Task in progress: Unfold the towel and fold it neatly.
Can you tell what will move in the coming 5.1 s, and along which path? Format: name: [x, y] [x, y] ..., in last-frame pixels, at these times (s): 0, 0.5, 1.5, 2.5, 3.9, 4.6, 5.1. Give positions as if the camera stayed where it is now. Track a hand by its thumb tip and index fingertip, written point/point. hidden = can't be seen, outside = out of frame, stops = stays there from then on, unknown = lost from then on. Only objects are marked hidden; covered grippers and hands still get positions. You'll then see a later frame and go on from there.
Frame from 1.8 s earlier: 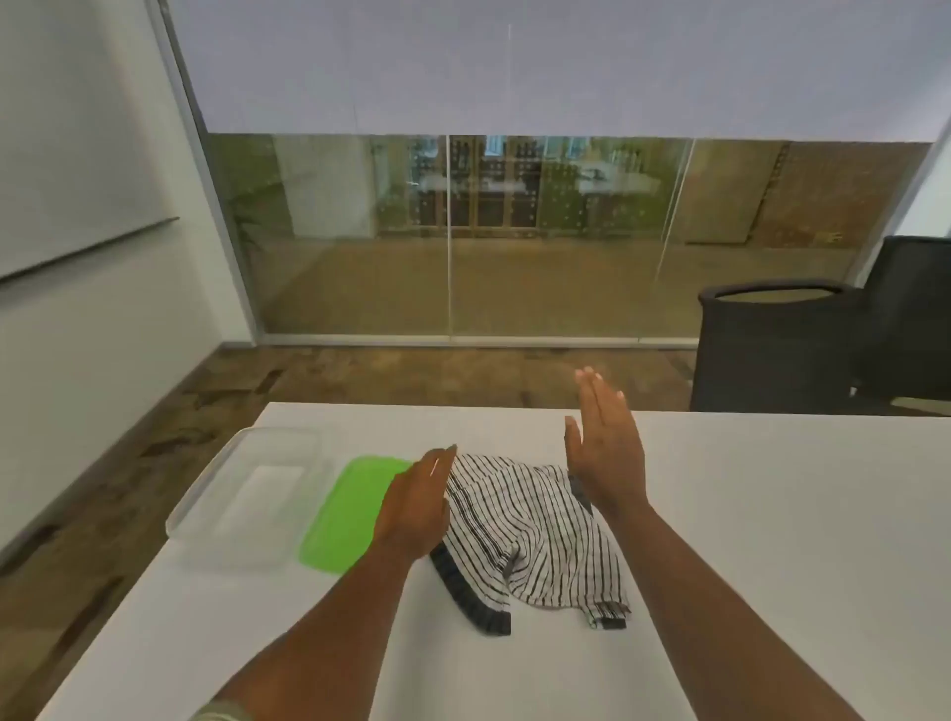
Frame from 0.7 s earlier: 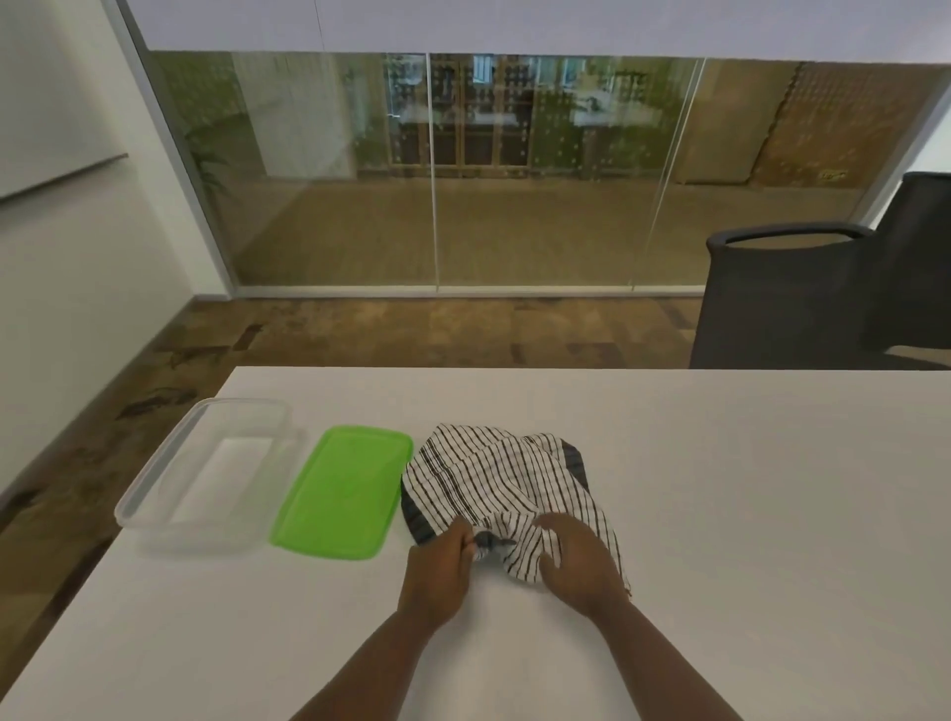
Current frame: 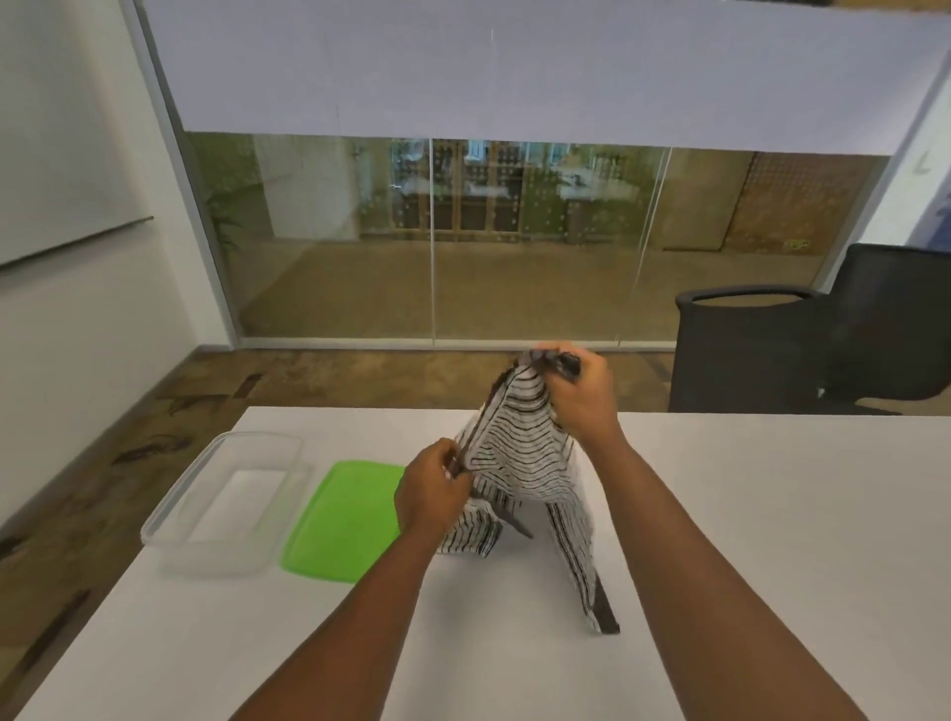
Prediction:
black and white checked towel: [528, 461] [547, 448] [528, 533] [508, 577] [450, 445] [509, 391] [513, 466]
left hand: [463, 465]/[463, 461] [362, 481]/[361, 471] [438, 385]/[435, 390] [495, 350]/[493, 375] [364, 203]/[381, 236] [430, 234]/[440, 246] [428, 420]/[423, 434]
right hand: [533, 359]/[524, 348] [659, 254]/[660, 265] [577, 354]/[594, 362] [480, 388]/[472, 363] [598, 275]/[581, 291] [640, 257]/[626, 253] [626, 440]/[617, 439]

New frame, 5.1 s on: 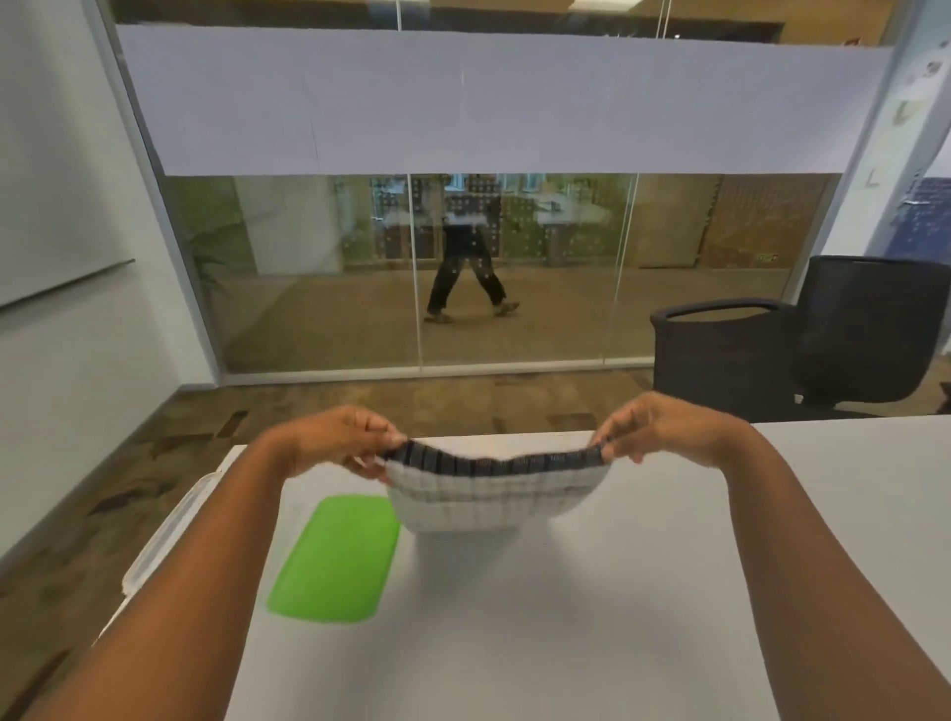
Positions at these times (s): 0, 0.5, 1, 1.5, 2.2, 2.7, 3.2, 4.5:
black and white checked towel: [493, 491] [488, 627] [488, 618] [490, 620] [482, 624] [486, 624] [487, 622] [509, 633]
left hand: [411, 450]/[406, 465] [403, 566]/[397, 561] [421, 541]/[426, 537] [427, 580]/[416, 544] [408, 599]/[405, 613] [458, 650]/[457, 612] [455, 630]/[453, 585] [437, 601]/[430, 613]
right hand: [603, 458]/[593, 458] [587, 560]/[577, 559] [569, 527]/[564, 522] [555, 560]/[553, 544] [545, 579]/[545, 571] [486, 643]/[504, 587] [513, 711]/[517, 672] [543, 575]/[540, 579]

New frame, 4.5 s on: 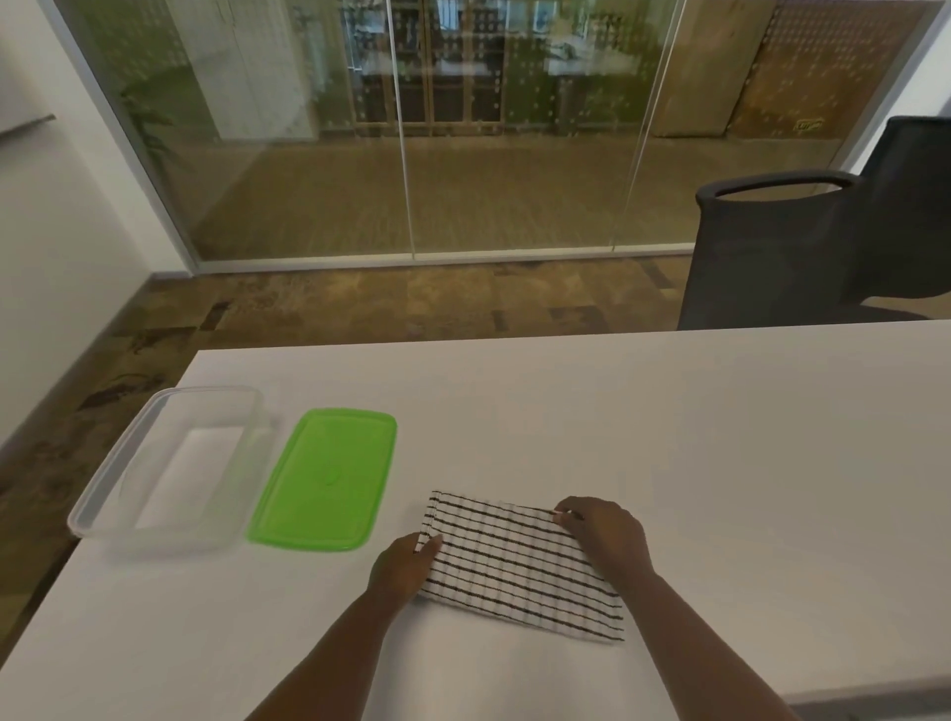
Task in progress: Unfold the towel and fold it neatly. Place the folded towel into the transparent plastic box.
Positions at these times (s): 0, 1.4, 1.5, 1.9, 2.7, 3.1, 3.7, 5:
black and white checked towel: [517, 565] [510, 562] [511, 541] [513, 434] [487, 610] [487, 586] [489, 581] [462, 534]
left hand: [437, 531]/[430, 538] [436, 563]/[428, 563] [460, 533]/[454, 571] [437, 455]/[496, 484] [424, 523]/[483, 571] [459, 537]/[476, 562] [444, 541]/[455, 568] [446, 486]/[429, 480]
right hand: [557, 507]/[552, 509] [560, 551]/[563, 542] [554, 524]/[548, 514] [532, 438]/[532, 438] [471, 589]/[460, 564] [472, 525]/[467, 516] [494, 544]/[517, 549] [455, 513]/[467, 510]

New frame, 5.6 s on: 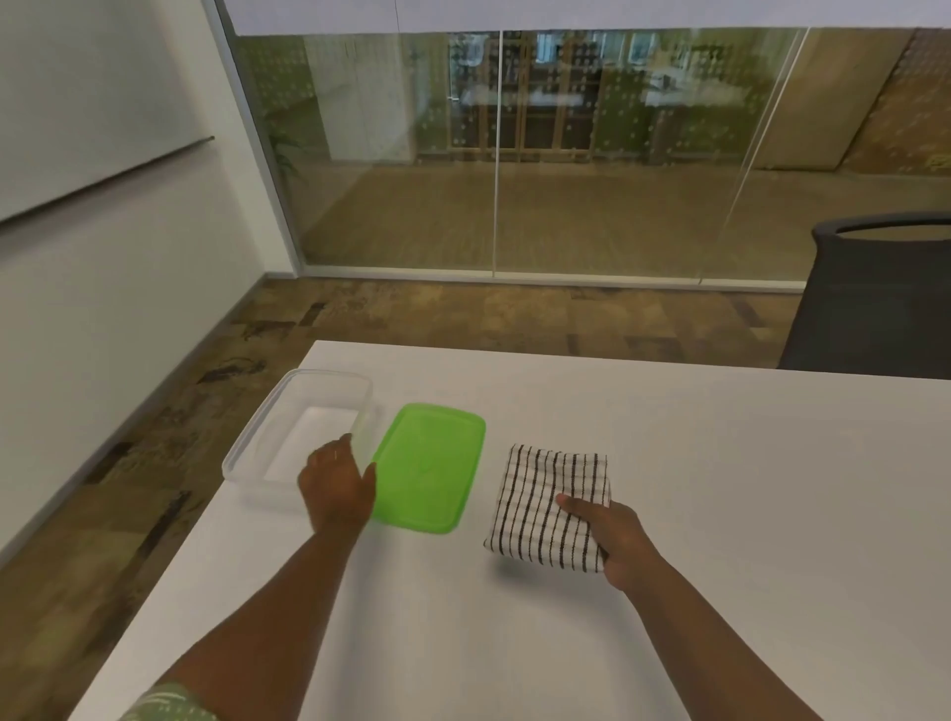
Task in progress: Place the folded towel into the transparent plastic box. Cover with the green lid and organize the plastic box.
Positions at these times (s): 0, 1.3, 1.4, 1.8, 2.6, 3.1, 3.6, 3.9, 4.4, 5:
black and white checked towel: [550, 507] [664, 472] [674, 470] [685, 463] [582, 466] [560, 498] stops
transparent plastic box: [302, 434] [509, 451] [524, 469] [556, 493] stops
green plastic lid: [426, 467] [426, 467] [426, 467] [426, 467] [426, 467] [426, 467] [426, 467] [422, 462] [451, 414] [516, 373]
left hand: [369, 465]/[342, 439] [550, 554]/[529, 532] [564, 577]/[545, 553] [618, 616]/[591, 586] [547, 474]/[564, 444] [532, 497]/[533, 475] [488, 437]/[491, 422] [471, 502]/[455, 488] [454, 436]/[453, 440] [469, 369]/[478, 372]
right hand: [554, 505]/[563, 499] [673, 466]/[686, 463] [685, 463]/[697, 460] [695, 454]/[707, 451] [609, 478]/[622, 417] [579, 490]/[565, 443] [622, 469]/[638, 451] [627, 477]/[624, 472] [623, 477]/[628, 464] [612, 424]/[645, 396]

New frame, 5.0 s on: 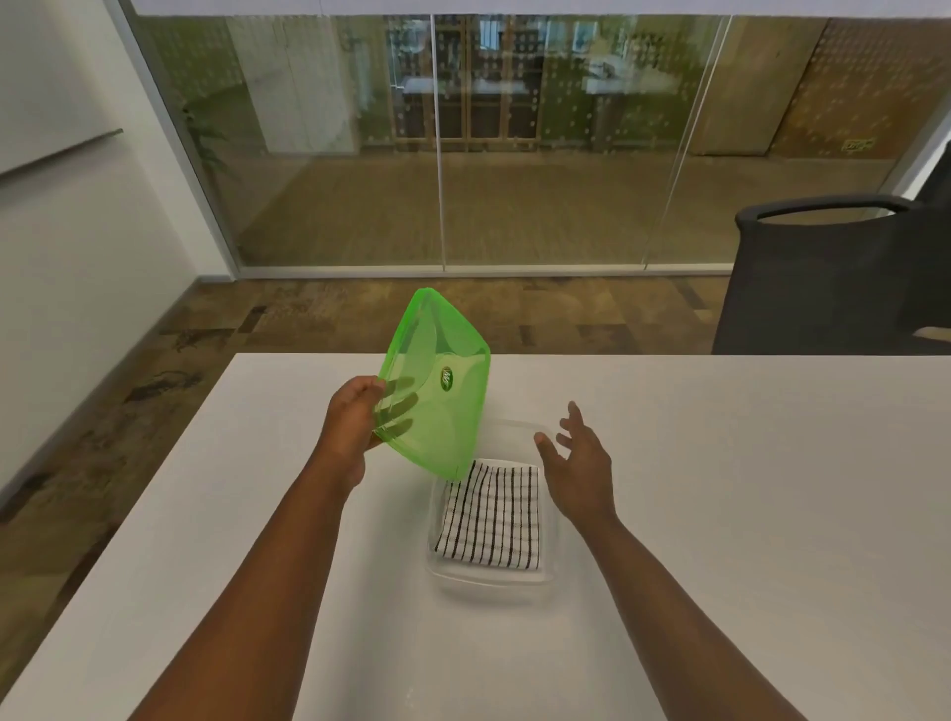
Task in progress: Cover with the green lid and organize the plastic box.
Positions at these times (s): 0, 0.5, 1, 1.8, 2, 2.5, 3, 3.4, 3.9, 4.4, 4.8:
transparent plastic box: [493, 510] [493, 510] [493, 510] [493, 510] [493, 510] [493, 510] [490, 526] [491, 527] [492, 529] [491, 529] [499, 508]
green plastic lid: [435, 384] [497, 463] [505, 495] [497, 502] [497, 504] [493, 506] [490, 520] [491, 520] [492, 522] [491, 520] [499, 498]
left hand: [382, 384]/[389, 388] [440, 420]/[466, 429] [441, 465]/[435, 445] [435, 481]/[436, 463] [436, 485]/[434, 471] [433, 471]/[436, 510] [431, 451]/[435, 481] [428, 433]/[429, 449] [429, 442]/[430, 476] [443, 511]/[453, 509] [475, 515]/[454, 491]
right hand: [539, 431]/[573, 397] [560, 459]/[555, 442] [544, 475]/[553, 473] [533, 485]/[561, 477] [536, 487]/[562, 479] [543, 489]/[560, 489] [536, 494]/[554, 493] [536, 492]/[552, 494] [536, 490]/[552, 493] [548, 513]/[542, 525] [545, 522]/[546, 509]

